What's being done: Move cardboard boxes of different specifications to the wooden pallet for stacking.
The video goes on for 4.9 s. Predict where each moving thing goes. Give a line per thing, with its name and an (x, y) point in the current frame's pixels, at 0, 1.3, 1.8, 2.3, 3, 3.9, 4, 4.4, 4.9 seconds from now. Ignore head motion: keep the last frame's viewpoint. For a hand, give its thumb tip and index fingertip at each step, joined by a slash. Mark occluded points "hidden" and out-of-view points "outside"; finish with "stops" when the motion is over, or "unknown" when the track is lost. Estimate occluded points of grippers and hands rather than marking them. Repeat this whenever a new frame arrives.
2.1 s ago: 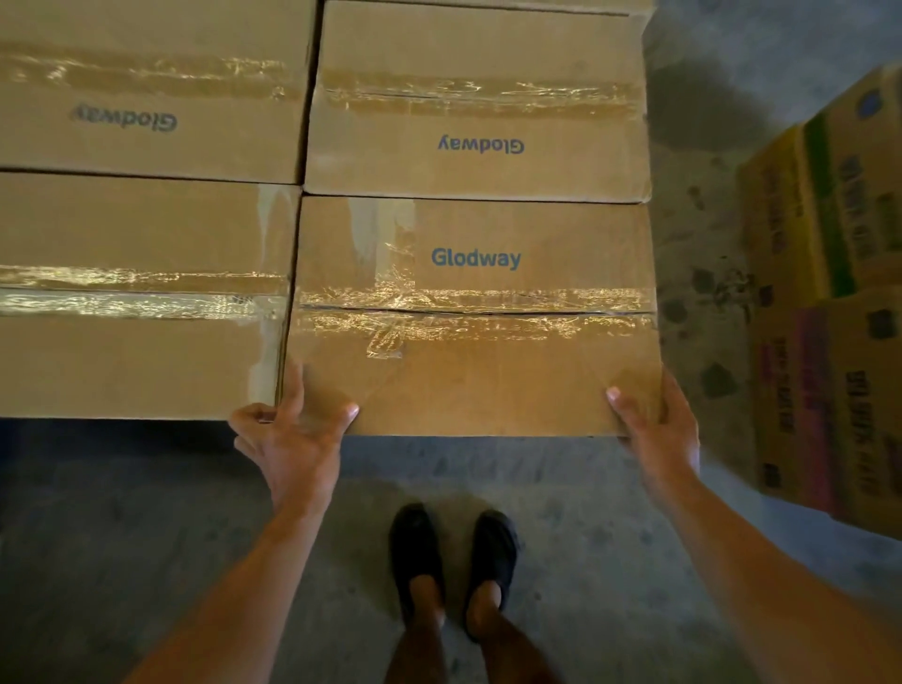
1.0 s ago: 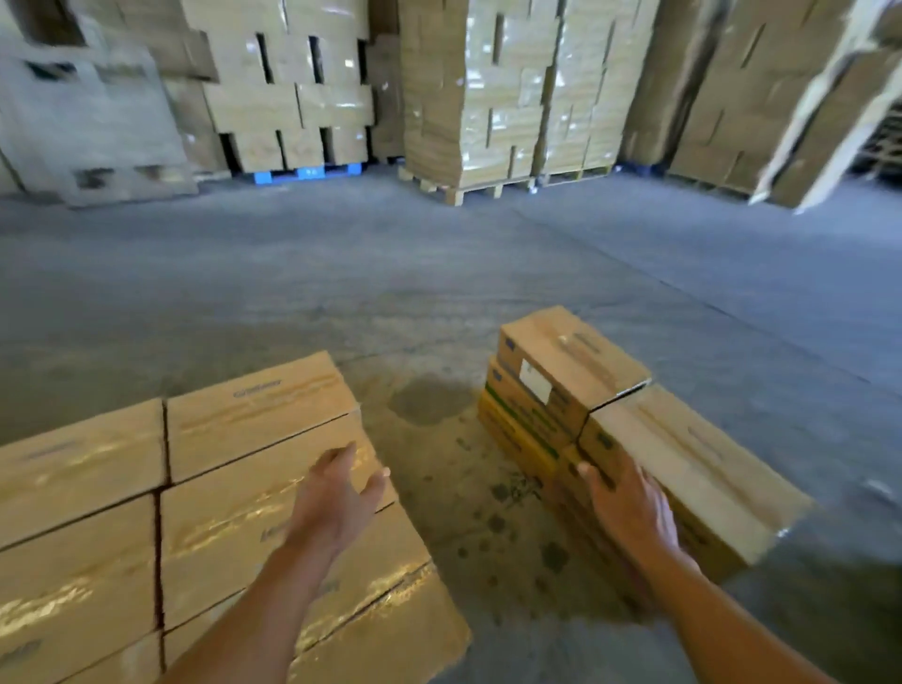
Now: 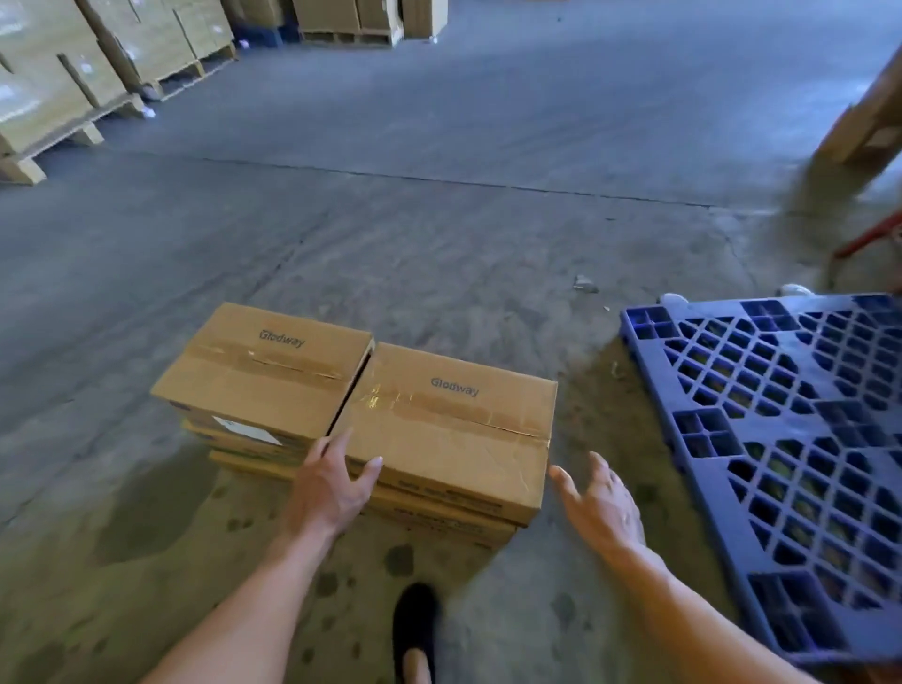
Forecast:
Glodway carton with brown stripe: (448, 427) (455, 440) (445, 419) (81, 580) hidden outside outside outside outside
left hand: (381, 457)/(350, 431) (351, 417)/(331, 431) (315, 473)/(274, 451) outside unknown
right hand: (557, 464)/(595, 450) (533, 426)/(562, 435) (595, 408)/(618, 395) (336, 524)/(385, 420) unknown

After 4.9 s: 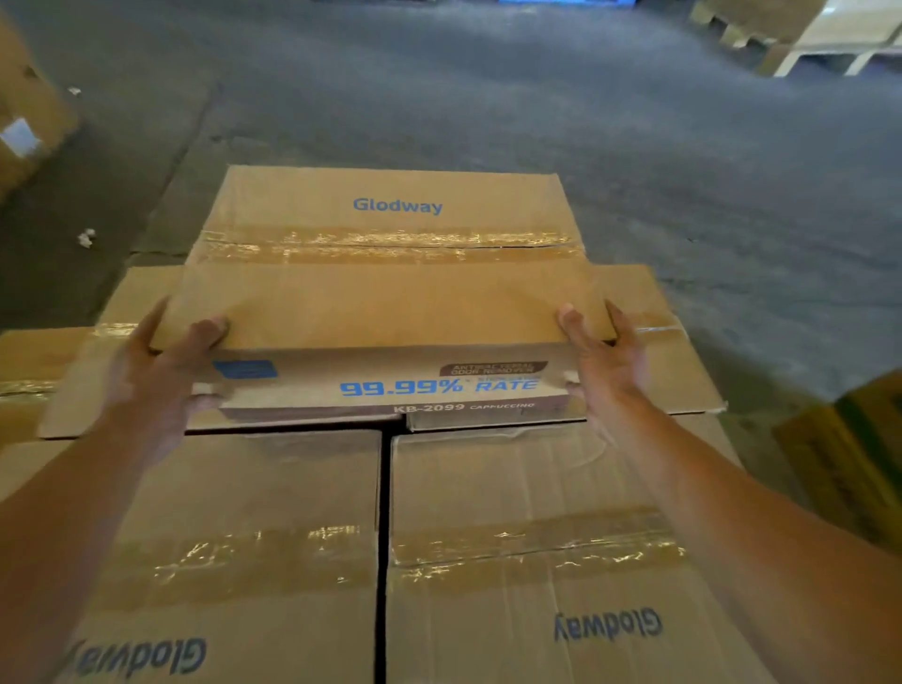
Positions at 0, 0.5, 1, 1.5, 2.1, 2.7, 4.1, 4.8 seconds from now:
Glodway carton with brown stripe: (392, 279) (379, 245) stops
left hand: (223, 322)/(192, 300) (279, 333)/(223, 301) unknown
right hand: (559, 307)/(583, 299) (658, 358)/(700, 332) unknown

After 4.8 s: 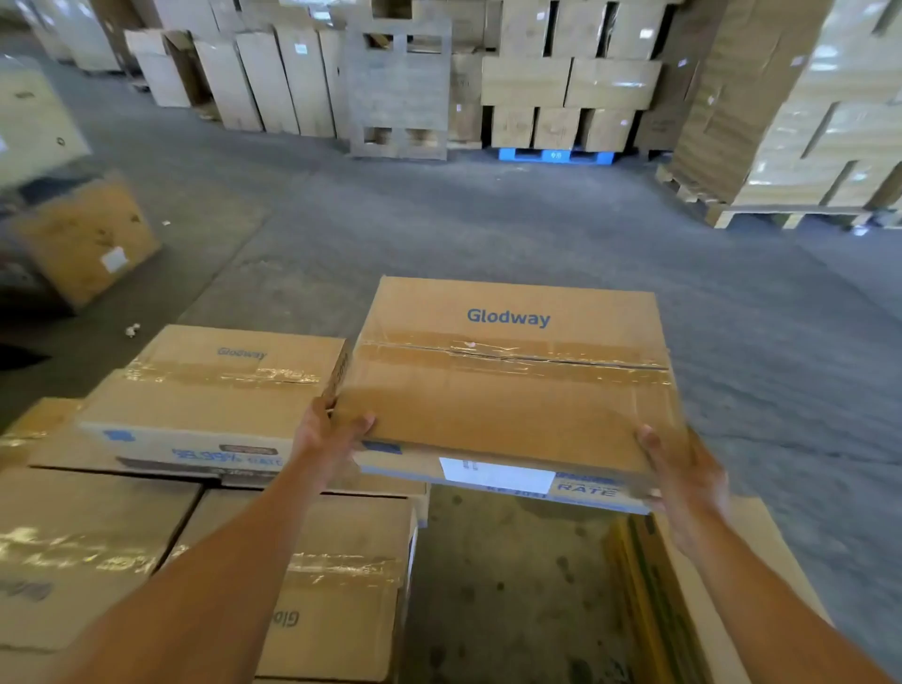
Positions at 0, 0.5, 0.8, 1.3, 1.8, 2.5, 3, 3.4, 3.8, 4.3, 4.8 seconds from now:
Glodway carton with white label: (510, 384) (463, 408) (427, 407) (403, 431) (405, 434) (403, 426) (380, 422) stops
Glodway carton with green stripe: (733, 592) (733, 592) (733, 592) (733, 592) (733, 592) (733, 592) (733, 592) (733, 592) (733, 592) (733, 592) (722, 559)
left hand: (372, 413)/(341, 399) (353, 419)/(328, 415) (321, 413)/(298, 410) (297, 436)/(268, 416) (295, 438)/(260, 420) (319, 437)/(292, 406) (437, 414)/(425, 385) (573, 466)/(557, 439) (707, 532)/(691, 500) (672, 524)/(668, 495) (663, 497)/(657, 483)
right hand: (640, 418)/(659, 417) (548, 390)/(572, 392) (502, 393)/(520, 391) (473, 435)/(491, 438) (469, 437)/(493, 442) (470, 435)/(498, 439) (588, 452)/(615, 465) (689, 529)/(713, 538) (776, 618)/(808, 646) (737, 682)/outside (728, 661)/outside

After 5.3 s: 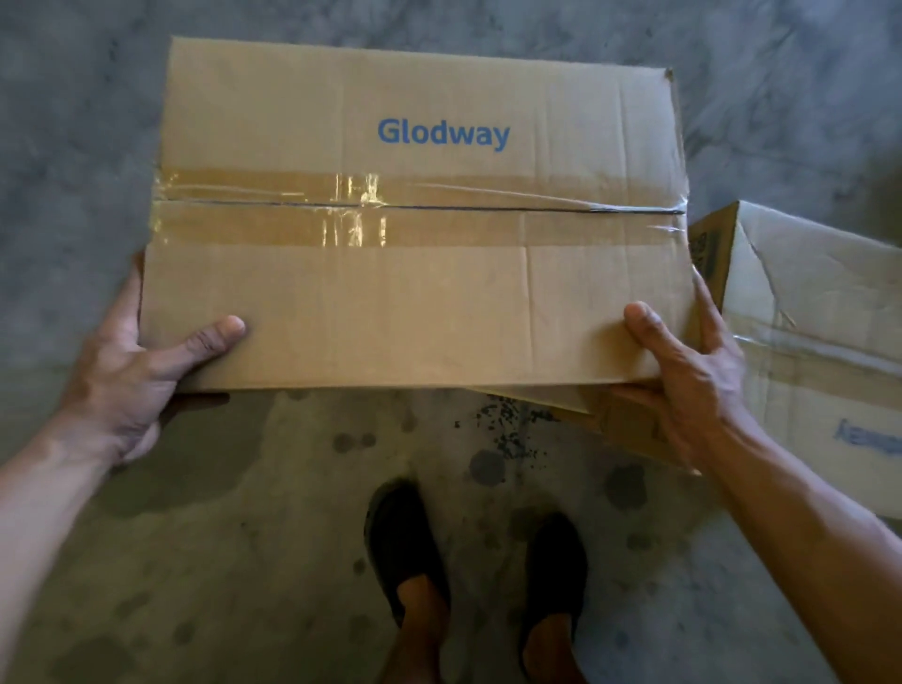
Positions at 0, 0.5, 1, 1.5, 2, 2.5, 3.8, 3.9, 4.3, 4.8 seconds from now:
Glodway carton with green stripe: (420, 219) outside hidden hidden hidden hidden outside outside outside outside

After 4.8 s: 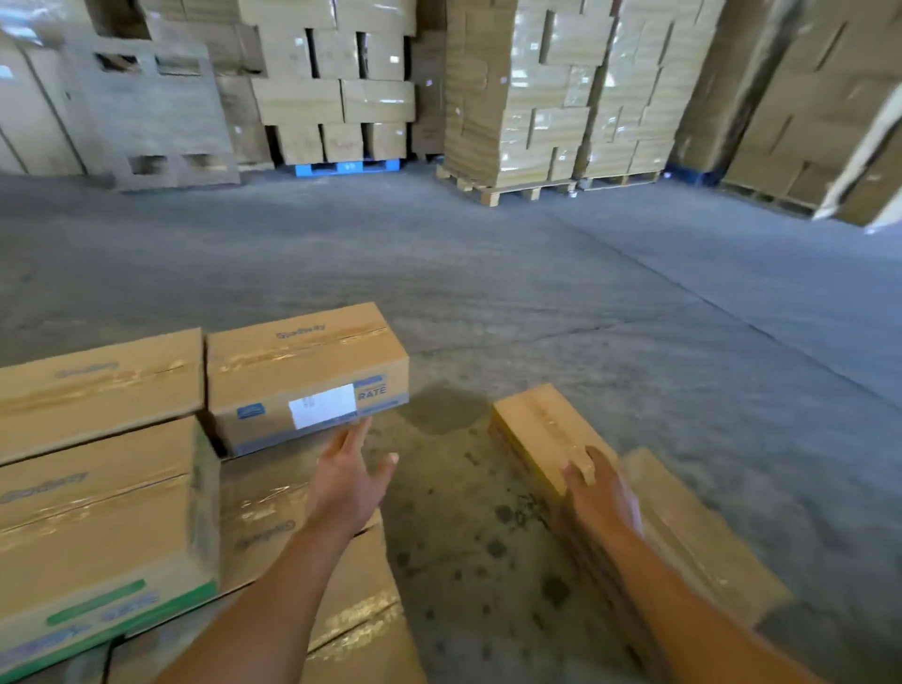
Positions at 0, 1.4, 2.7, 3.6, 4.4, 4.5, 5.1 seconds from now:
Glodway carton with dark blue stripe: (698, 543) (698, 543) (757, 394) (643, 376) (420, 460) (404, 453) (353, 466)
left hand: (396, 453)/(366, 415) (618, 502)/(592, 461) (682, 346)/(665, 332) (657, 400)/(560, 376) (339, 541)/(263, 524) (320, 522)/(245, 507) (240, 509)/(198, 502)
right hand: (566, 455)/(588, 440) (706, 595)/(757, 634) (865, 418)/outside (816, 384)/(809, 370) (556, 445)/(573, 419) (527, 431)/(545, 408) (428, 424)/(448, 408)

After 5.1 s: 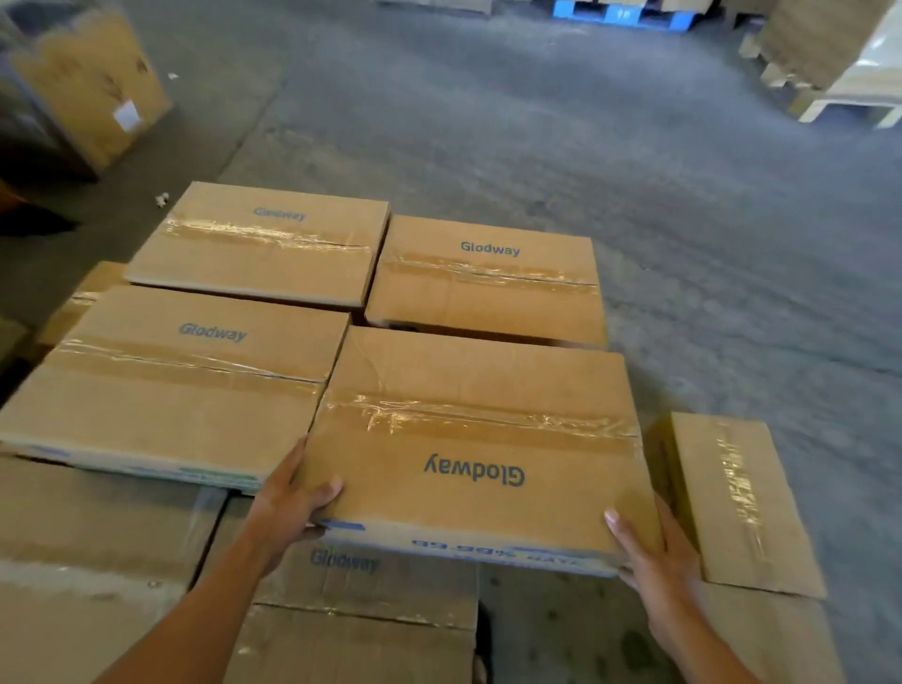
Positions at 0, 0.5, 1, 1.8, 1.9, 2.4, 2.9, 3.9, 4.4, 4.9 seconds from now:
Glodway carton with dark blue stripe: (479, 440) (471, 442) (465, 428) (448, 409) (448, 409) (448, 409) (448, 409) hidden hidden hidden
plain carton with pink stripe: (772, 637) (772, 637) (772, 637) (772, 637) (772, 637) (772, 637) (772, 637) (772, 637) outside outside
left hand: (341, 479)/(309, 438) (353, 479)/(304, 448) (351, 464)/(301, 447) (379, 472)/(340, 435) (404, 475)/(371, 439) outside/(620, 649) outside (716, 608)/(712, 572) (727, 639)/(716, 602) (771, 659)/(767, 624)
right hand: (605, 508)/(642, 488) (573, 497)/(603, 485) (571, 481)/(605, 468) (595, 485)/(631, 474) (621, 502)/(657, 491) outside outside outside outside outside

